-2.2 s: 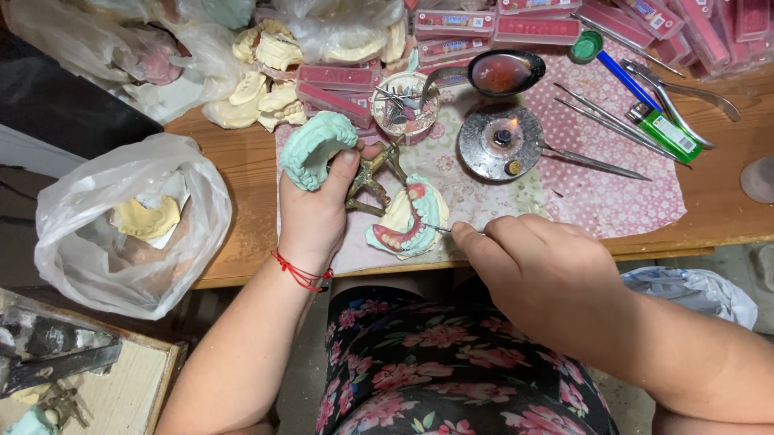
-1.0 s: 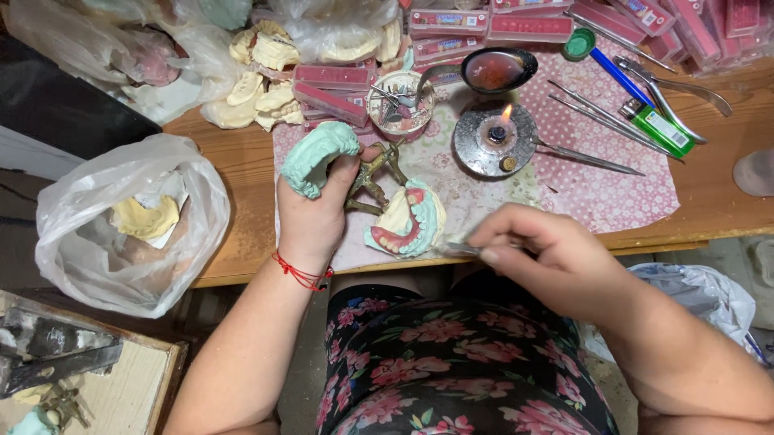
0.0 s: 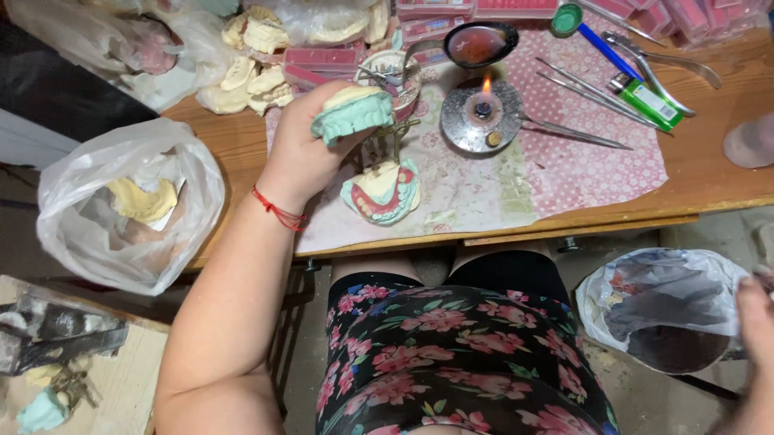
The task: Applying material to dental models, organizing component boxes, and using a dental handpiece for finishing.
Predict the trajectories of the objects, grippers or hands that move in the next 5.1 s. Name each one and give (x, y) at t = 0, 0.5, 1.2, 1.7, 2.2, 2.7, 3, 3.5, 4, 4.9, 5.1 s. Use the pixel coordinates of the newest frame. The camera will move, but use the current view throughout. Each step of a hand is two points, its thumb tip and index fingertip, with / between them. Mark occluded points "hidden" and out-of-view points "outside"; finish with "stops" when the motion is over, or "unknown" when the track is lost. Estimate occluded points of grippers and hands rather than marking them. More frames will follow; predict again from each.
flat metal scalpel: (521, 186) (558, 171) (588, 157) stops
left hand: (373, 117)/(378, 102) (362, 151)/(354, 104) (376, 125)/(364, 91) (364, 140)/(365, 103) (357, 119)/(349, 85) (357, 123)/(339, 79) (357, 129)/(340, 83) (357, 130)/(338, 81) (361, 134)/(345, 84) stops
right hand: (747, 276)/(753, 265) (554, 176)/(555, 174) (492, 210)/(509, 189) (586, 127)/(584, 126) (677, 25)/outside (653, 9)/(661, 3) outside outside (692, 26)/outside (705, 42)/(729, 8) (742, 23)/outside

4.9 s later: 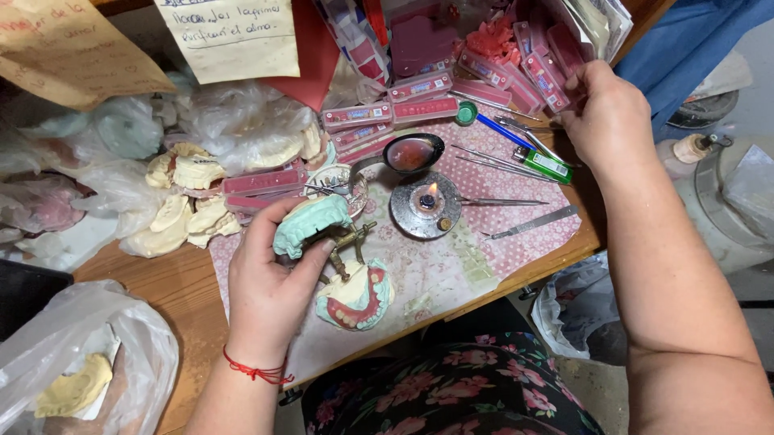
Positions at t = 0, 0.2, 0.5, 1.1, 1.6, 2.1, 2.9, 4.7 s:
pink denture teeth box: (565, 51) (565, 51) (565, 51) (567, 50) (553, 65) (571, 65) hidden hidden
right hand: (569, 110)/(576, 87) (588, 96)/(586, 76) (580, 89)/(570, 71) (577, 59)/(595, 63) (585, 75)/(577, 77) (588, 91)/(596, 87) (568, 33)/(577, 22) unknown

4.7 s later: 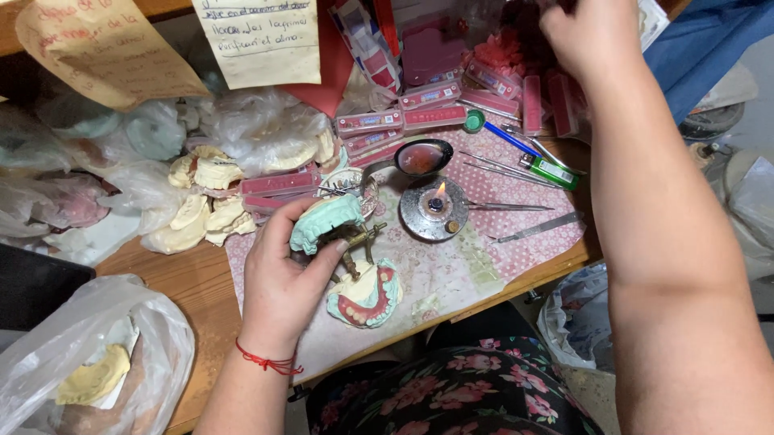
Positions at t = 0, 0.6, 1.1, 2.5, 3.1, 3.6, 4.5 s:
pink denture teeth box: hidden (532, 263) (551, 274) (505, 88) (508, 84) (492, 76) (492, 76)
pink denture teeth box: hidden hidden hidden hidden hidden (551, 77) (539, 88)
left hand: (340, 246)/(317, 204) (462, 337)/(450, 313) (528, 289)/(526, 267) (517, 300)/(484, 310) (518, 298)/(485, 310) (518, 299)/(482, 311) (517, 304)/(482, 316)

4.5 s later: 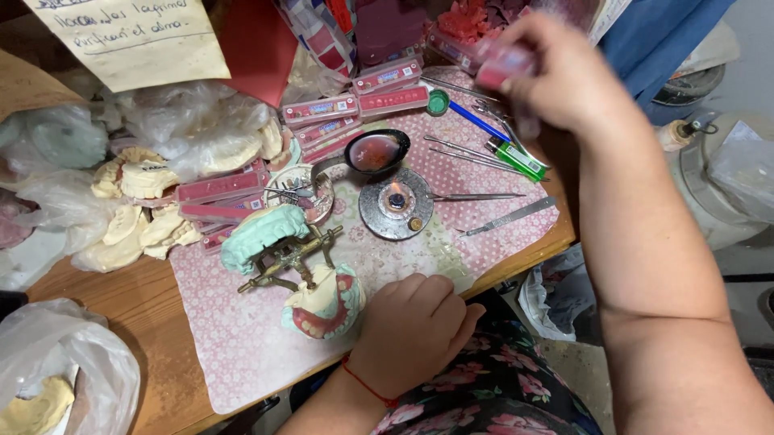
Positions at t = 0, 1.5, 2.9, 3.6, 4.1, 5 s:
pink denture teeth box: (504, 63) (528, 106) (477, 123) stops
pink denture teeth box: hidden (510, 70) (524, 90) (498, 99) (495, 112) (495, 112)
right hand: (508, 84)/(508, 42) (546, 109)/(559, 68) (540, 102)/(554, 50) (504, 109)/(526, 99) (559, 101)/(544, 94) (540, 95)/(543, 61)

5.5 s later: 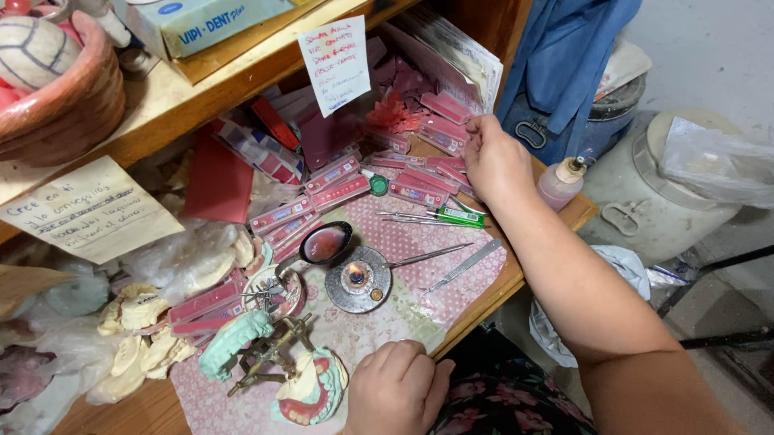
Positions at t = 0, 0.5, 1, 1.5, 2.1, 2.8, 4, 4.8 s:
pink denture teeth box: (443, 138) (443, 138) (443, 138) (438, 139) (446, 149) (452, 275) (430, 305) (429, 304)
pink denture teeth box: (446, 108) (446, 108) (446, 108) (446, 108) (446, 108) (446, 108) (446, 108) (461, 121)
left hand: (452, 359)/(420, 379) (452, 359)/(421, 379) (452, 359)/(420, 380) (451, 358)/(420, 380) (451, 358)/(421, 376) (441, 348)/(425, 352) (430, 341)/(420, 314) (432, 341)/(422, 315)
right hand: (468, 147)/(472, 129) (460, 141)/(473, 133) (445, 152)/(468, 140) (451, 157)/(467, 144) (462, 158)/(486, 147) (479, 246)/(507, 234) (466, 152)/(456, 129) (483, 137)/(489, 129)

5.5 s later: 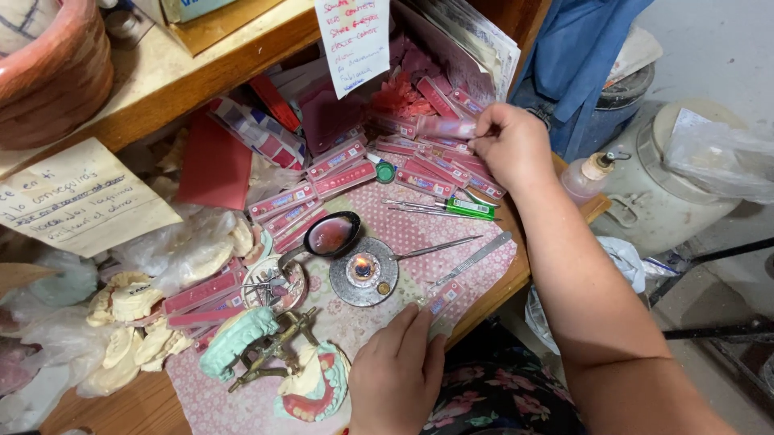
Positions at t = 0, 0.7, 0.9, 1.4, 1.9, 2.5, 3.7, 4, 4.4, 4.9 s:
pink denture teeth box: (467, 104) (470, 108) (468, 106) (426, 143) stops
right hand: (478, 142)/(482, 134) (491, 133)/(504, 114) (494, 128)/(506, 113) (467, 133)/(482, 120) (490, 134)/(493, 126) (506, 132)/(513, 119) (488, 133)/(474, 119) (480, 136)/(474, 117) (481, 138)/(466, 123) (452, 114)/(444, 93)

